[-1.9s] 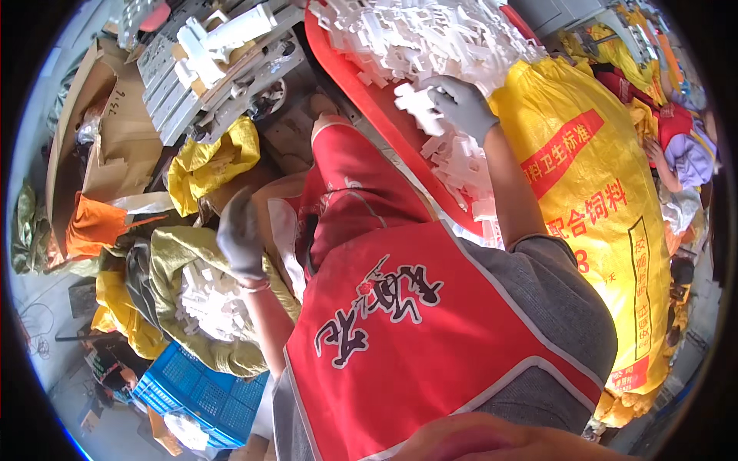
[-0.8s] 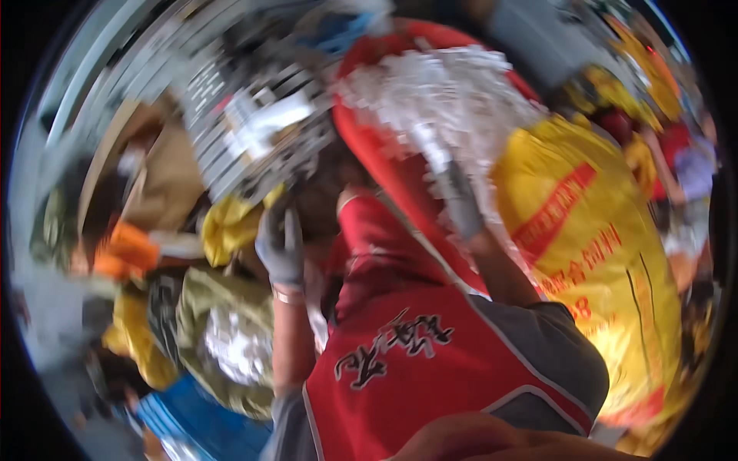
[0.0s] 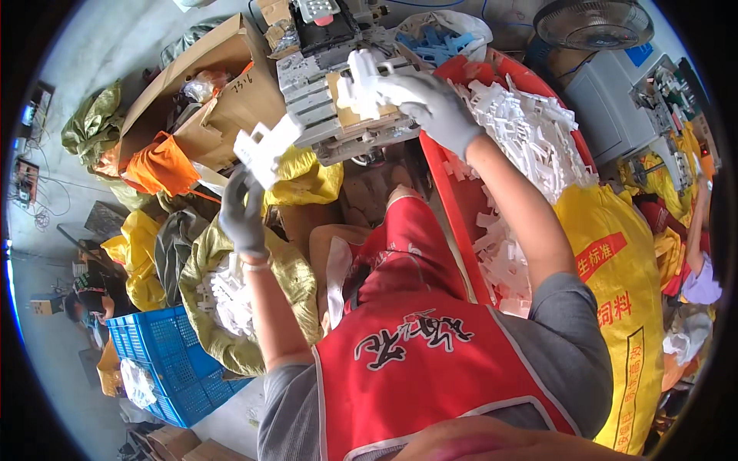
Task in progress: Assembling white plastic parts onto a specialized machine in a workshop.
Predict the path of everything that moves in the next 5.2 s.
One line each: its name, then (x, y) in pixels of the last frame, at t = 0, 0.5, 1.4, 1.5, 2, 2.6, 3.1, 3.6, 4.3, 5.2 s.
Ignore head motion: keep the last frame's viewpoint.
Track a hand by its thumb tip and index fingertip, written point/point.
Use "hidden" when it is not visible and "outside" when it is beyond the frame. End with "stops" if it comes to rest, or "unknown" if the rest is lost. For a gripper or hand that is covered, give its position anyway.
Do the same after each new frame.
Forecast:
white plastic toy gun shell: (367, 84) (366, 91) (366, 91) (366, 91) (366, 91) (366, 91) (366, 91) (237, 187) hidden hidden
white plastic toy gun shell: hidden hidden hidden (479, 187) (467, 191) (482, 194) (493, 113) (367, 94) stops
left hand: (255, 181)/(243, 170) (202, 275)/(196, 269) (281, 217)/(280, 211) (290, 201)/(289, 194) (305, 203)/(306, 195) (297, 188)/(296, 173) (337, 107)/(329, 85) (233, 217)/(225, 207) (238, 237)/(235, 226) (411, 208)/(390, 168)
right hand: (410, 105)/(397, 78) (441, 148)/(442, 129) (487, 188)/(495, 169) (479, 204)/(485, 186) (476, 206)/(477, 192) (487, 207)/(485, 198) (505, 146)/(503, 128) (404, 103)/(382, 83) (492, 190)/(488, 170) (420, 230)/(432, 184)

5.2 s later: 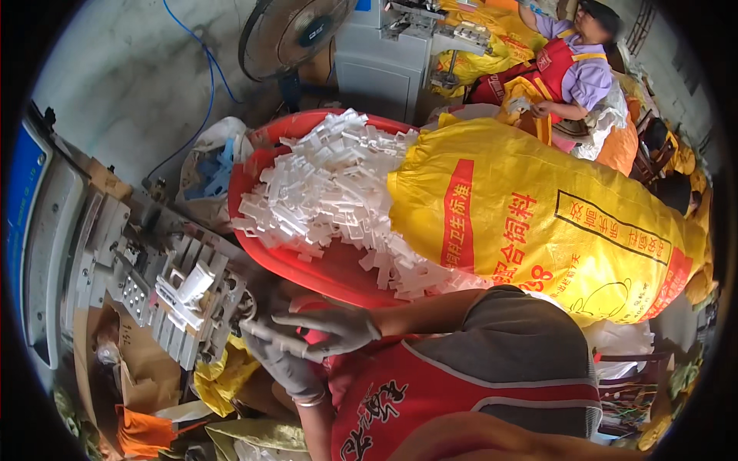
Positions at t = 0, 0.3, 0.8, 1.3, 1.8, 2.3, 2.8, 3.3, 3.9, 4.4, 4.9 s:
white plastic toy gun shell: (188, 295) (188, 295) (188, 295) (188, 295) (188, 295) (188, 295) (188, 295) (191, 421) hidden hidden hidden
white plastic toy gun shell: (277, 338) (270, 358) (273, 362) (278, 300) (191, 270) (282, 262) (292, 253) (189, 281) (181, 307) (185, 292) (185, 292)
left hand: (289, 337)/(251, 323) (251, 353)/(242, 337) (287, 361)/(243, 341) (260, 345)/(261, 328) (251, 353)/(247, 343) (186, 354)/(175, 345) (184, 314)/(166, 305) (212, 445)/(201, 447) outside unknown
right hand: (308, 347)/(278, 314) (316, 364)/(284, 355) (316, 362)/(285, 344) (313, 315)/(294, 298) (235, 257)/(210, 240) (316, 262)/(299, 242) (331, 259)/(313, 241) (225, 265)/(199, 253) (222, 298)/(202, 286) outside (621, 106)/(619, 95)

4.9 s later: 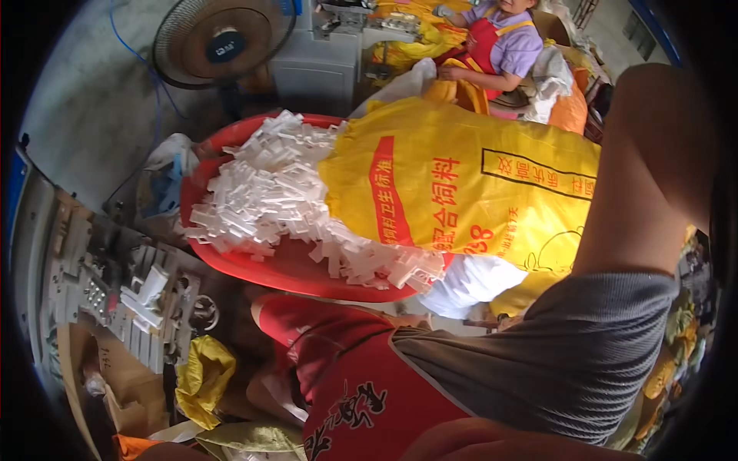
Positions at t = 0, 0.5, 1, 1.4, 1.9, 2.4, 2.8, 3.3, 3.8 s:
white plastic toy gun shell: hidden hidden hidden hidden hidden hidden (277, 209) (281, 291) (272, 309)
left hand: (74, 392)/(59, 370) (82, 391)/(64, 365) (132, 456)/(91, 425) (146, 457)/(102, 412) (164, 353)/(159, 316) (279, 315)/(272, 299) (294, 329)/(287, 314) (262, 315)/(262, 305) (258, 327)/(265, 313)
right hand: (533, 62)/(531, 53) (522, 79)/(520, 68) (559, 112)/(560, 91) (301, 253)/(293, 245) (228, 194)/(227, 175) (255, 212)/(257, 195) (288, 205)/(283, 193) (277, 270)/(269, 268) (285, 295)/(280, 319)

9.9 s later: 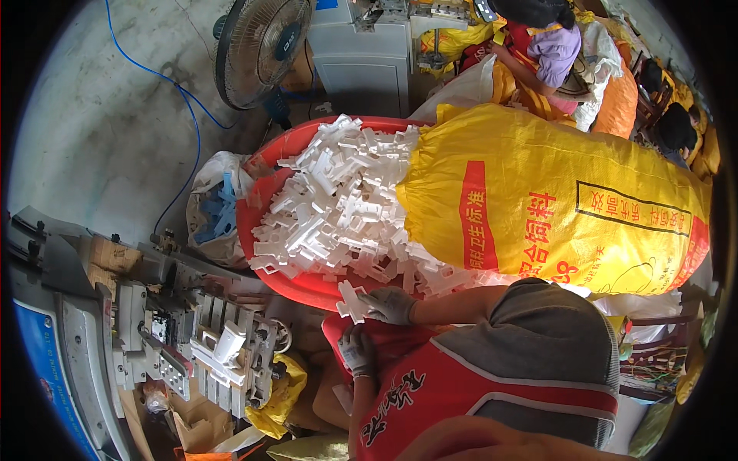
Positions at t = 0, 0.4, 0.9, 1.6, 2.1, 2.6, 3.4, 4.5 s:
white plastic toy gun shell: (353, 303) (353, 302) (353, 302) (353, 302) (345, 205) (682, 356) hidden hidden
right hand: (371, 314)/(363, 295) (371, 315)/(363, 295) (370, 315)/(363, 295) (370, 314)/(363, 294) (370, 229)/(353, 220) (651, 332)/(703, 307) unknown

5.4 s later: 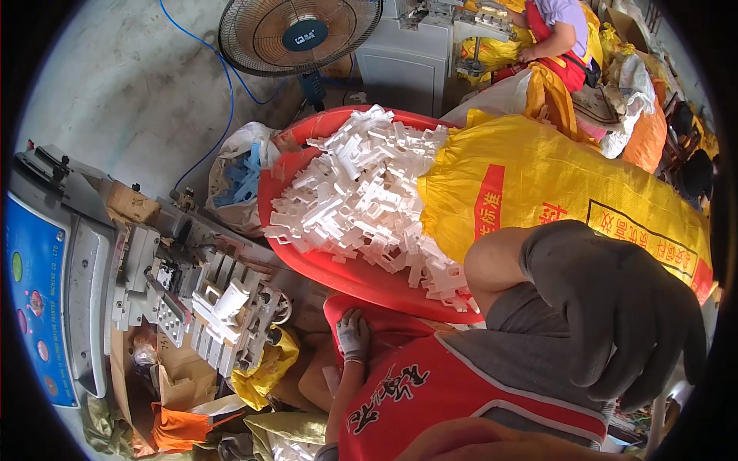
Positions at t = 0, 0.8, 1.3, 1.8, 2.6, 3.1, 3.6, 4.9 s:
white plastic toy gun shell: (669, 401) (662, 399) (664, 395) (667, 382) (669, 401) hidden hidden hidden
right hand: (661, 356)/(678, 377) (668, 351)/(674, 386) (657, 355)/(675, 372) (663, 344)/(676, 370) (670, 355)/(668, 385) (668, 371)/(656, 402) unknown

